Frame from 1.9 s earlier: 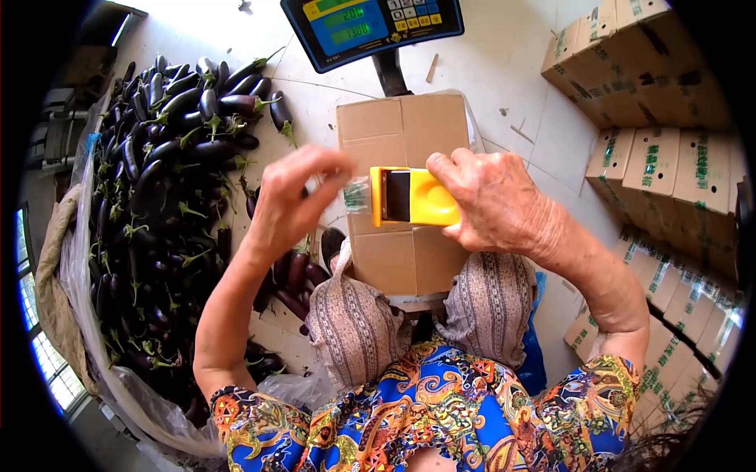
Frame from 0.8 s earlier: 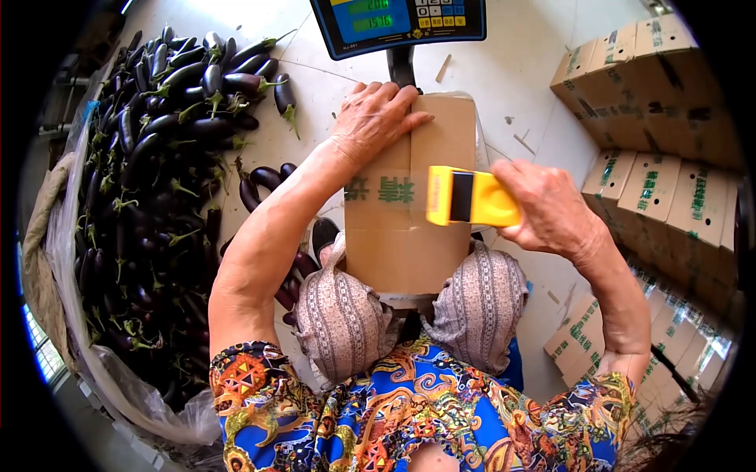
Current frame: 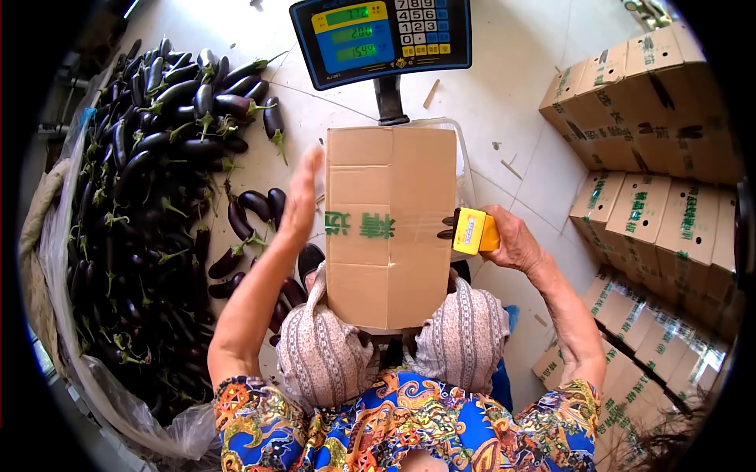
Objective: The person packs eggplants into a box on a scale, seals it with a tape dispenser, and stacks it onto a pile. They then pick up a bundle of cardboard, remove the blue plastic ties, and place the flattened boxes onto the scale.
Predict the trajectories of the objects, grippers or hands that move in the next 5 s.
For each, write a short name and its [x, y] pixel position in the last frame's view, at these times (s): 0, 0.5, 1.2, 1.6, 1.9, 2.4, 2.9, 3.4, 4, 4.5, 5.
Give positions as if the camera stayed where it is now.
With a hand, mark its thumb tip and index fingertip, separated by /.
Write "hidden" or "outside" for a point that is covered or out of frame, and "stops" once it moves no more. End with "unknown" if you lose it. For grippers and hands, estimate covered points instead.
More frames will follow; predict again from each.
yellow tape dispenser: [475, 231] [494, 249] [331, 195] [453, 232] [490, 244] [465, 236] [453, 233] [368, 209] [489, 249] [508, 266] [437, 219]
cardboard box with green print: [390, 224] [424, 221] [371, 214] [371, 216] [381, 213] [389, 208] [409, 211] [386, 221] [381, 214] stops
left hand: [320, 161]/[329, 151] [374, 189]/[392, 196] [325, 172]/[328, 158] [323, 168]/[328, 156] [322, 167]/[326, 157] [331, 169]/[348, 177] [350, 176]/[349, 175] [332, 185]/[339, 157] [325, 167]/[328, 158] [325, 167]/[330, 163] [325, 166]/[332, 166]
right hand: [476, 242]/[481, 215] [511, 270]/[519, 236] [362, 218]/[369, 179] [473, 258]/[487, 225] [499, 264]/[515, 239] [469, 248]/[477, 225] [487, 261]/[493, 226] [414, 241]/[423, 201] [499, 267]/[515, 242] [512, 279]/[525, 265] [451, 232]/[453, 213]

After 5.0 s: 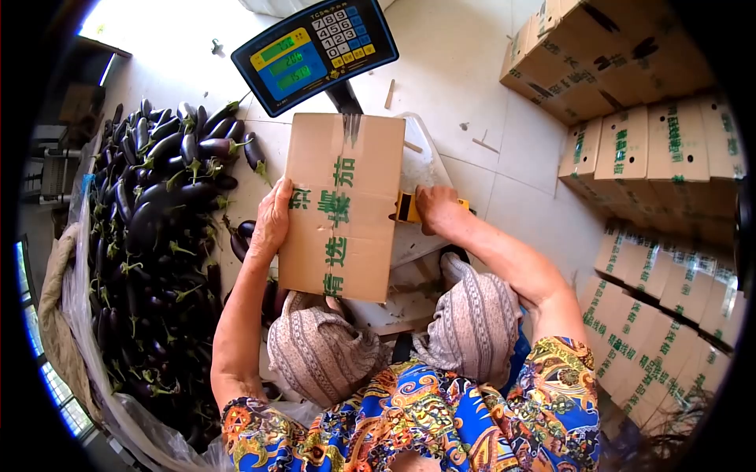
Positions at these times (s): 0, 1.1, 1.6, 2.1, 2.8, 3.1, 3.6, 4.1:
yellow tape dispenser: [413, 208] [525, 186] [469, 181] [439, 165] [480, 220] [466, 202] [365, 212] [351, 217]
cardboard box with green print: [341, 208] [396, 208] [420, 221] [373, 222] [400, 214] stops
left hand: [287, 179]/[298, 179] [371, 213]/[351, 157] [338, 201]/[327, 182] [285, 209]/[297, 211] [347, 164]/[324, 138] [318, 154]/[309, 135] [296, 204]/[325, 204] [307, 203]/[322, 205]
right hand: [429, 216]/[427, 199] [525, 173]/[523, 178] [463, 166]/[457, 161] [459, 148]/[434, 146] [486, 209]/[477, 193] [459, 240]/[481, 185] [365, 259]/[372, 186] [359, 251]/[365, 199]

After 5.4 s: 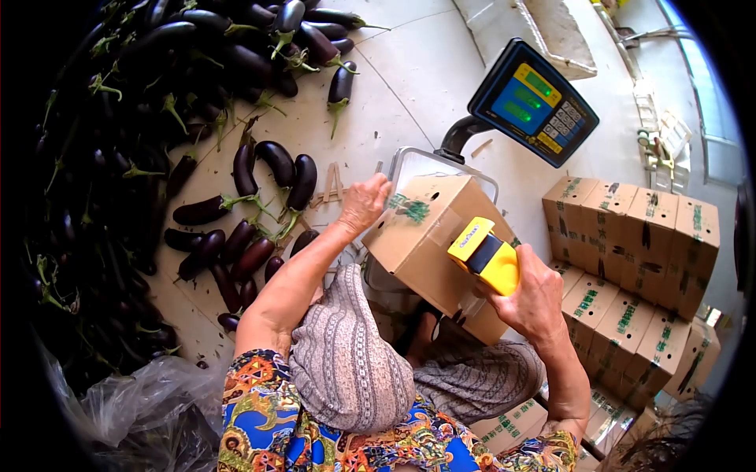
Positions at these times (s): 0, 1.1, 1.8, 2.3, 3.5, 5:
yellow tape dispenser: [486, 257] [495, 266] [498, 268] [489, 262] [507, 310] [469, 325]
cardboard box with green print: [443, 250] [443, 250] [441, 253] [451, 260] [482, 274] [451, 254]
left hand: [388, 185]/[383, 188] [414, 155]/[412, 146] [405, 177]/[388, 156] [474, 177]/[465, 153] [485, 191]/[478, 160] [446, 159]/[440, 163]
right hand: [488, 286]/[516, 261] [496, 289]/[515, 259] [497, 290]/[515, 257] [499, 289]/[521, 261] [511, 323]/[528, 311] [478, 342]/[481, 337]

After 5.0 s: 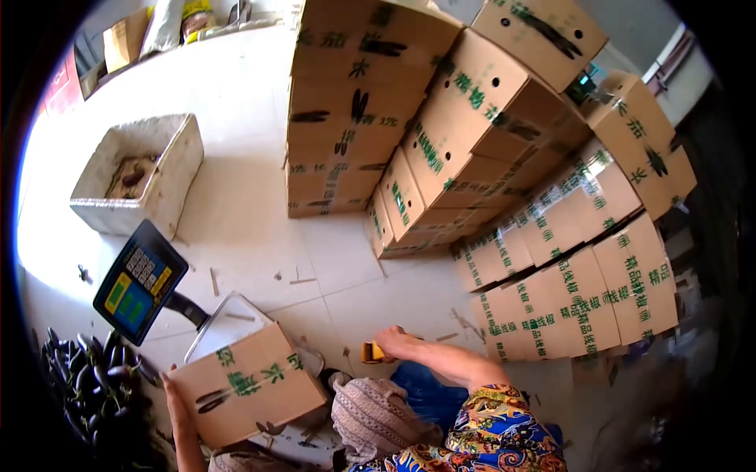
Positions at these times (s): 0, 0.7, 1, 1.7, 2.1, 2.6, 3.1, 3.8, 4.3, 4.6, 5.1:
yellow tape dispenser: [376, 352] [396, 353] stops
cardboard box with green print: [246, 385] [250, 381] [252, 382] [254, 384] [259, 380] [287, 341] [338, 238] stops
cardboard box with green print: [540, 38] [540, 38] [540, 38] [540, 38] [540, 38] [540, 38] [540, 38] [540, 38] [547, 30] [535, 29] [574, 50]
left hand: [163, 374]/[178, 366] [181, 372]/[167, 360] [241, 362]/[223, 334] [230, 378]/[210, 349] [188, 383]/[172, 366] [220, 355]/[231, 356] [319, 261]/[306, 246] [407, 191]/[403, 172] [511, 48]/[522, 46] [508, 41]/[517, 43] [576, 78]/[579, 86]
right hand: [391, 356]/[388, 349] [273, 352]/[283, 304] [264, 363]/[255, 322] [266, 387]/[248, 346] [325, 325]/[324, 311] [351, 325]/[333, 338] [392, 252]/[398, 251] [534, 176]/[555, 156] [501, 139]/[541, 89] [493, 142]/[537, 90] [494, 139]/[529, 92]

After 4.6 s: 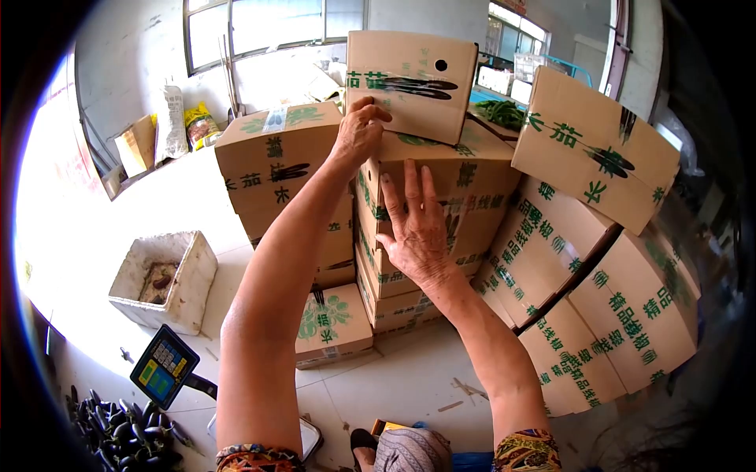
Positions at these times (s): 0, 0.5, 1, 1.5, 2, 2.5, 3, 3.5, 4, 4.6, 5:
cardboard box with green print: [410, 86] [444, 90] [445, 90] [435, 90] [420, 117] [398, 123] [262, 244] [277, 321] [311, 294] [307, 302] [307, 302]
left hand: [372, 124]/[388, 117] [437, 130]/[450, 136] [465, 122]/[474, 112] [474, 108]/[477, 100] [279, 85]/[279, 82] [297, 123]/[264, 72] [177, 291]/[183, 259] [230, 351]/[225, 331] [253, 313]/[264, 311] [430, 268]/[430, 244] [533, 166]/[502, 120]
right hand: [381, 238]/[386, 176] [382, 235]/[389, 178] [392, 239]/[396, 177] [405, 228]/[392, 187] [508, 181]/[494, 172] [534, 155]/[504, 150] [447, 270]/[416, 254] [359, 338]/[343, 338] [373, 316]/[355, 325] [578, 277]/[611, 248] [627, 205]/[649, 201]

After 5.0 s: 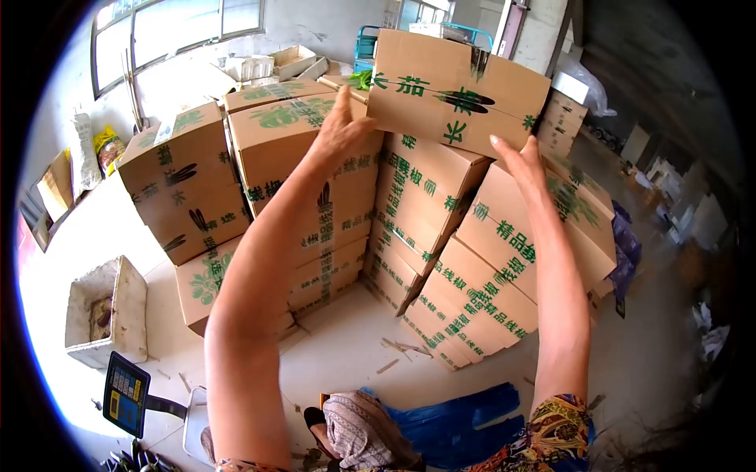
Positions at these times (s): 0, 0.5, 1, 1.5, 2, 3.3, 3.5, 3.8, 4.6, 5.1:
cardboard box with green print: [457, 94] [423, 106] [414, 116] [252, 327] [190, 293] [168, 295] stops
left hand: [375, 119]/[348, 86] [290, 113]/[317, 116] [279, 194]/[309, 173] [217, 411]/[225, 394] [222, 355]/[212, 351] [248, 423]/[221, 418] [270, 444]/[252, 425] [250, 442]/[232, 424] [167, 392]/[158, 387] [147, 321]/[142, 323]
right hand: [494, 138]/[525, 132] [530, 126]/[516, 127] [535, 152]/[515, 133] [297, 290]/[284, 283] [171, 367]/[167, 302] [245, 403]/[240, 394] [274, 403]/[269, 395] [349, 408]/[348, 398] [201, 385]/[199, 368] [165, 301]/[180, 287]

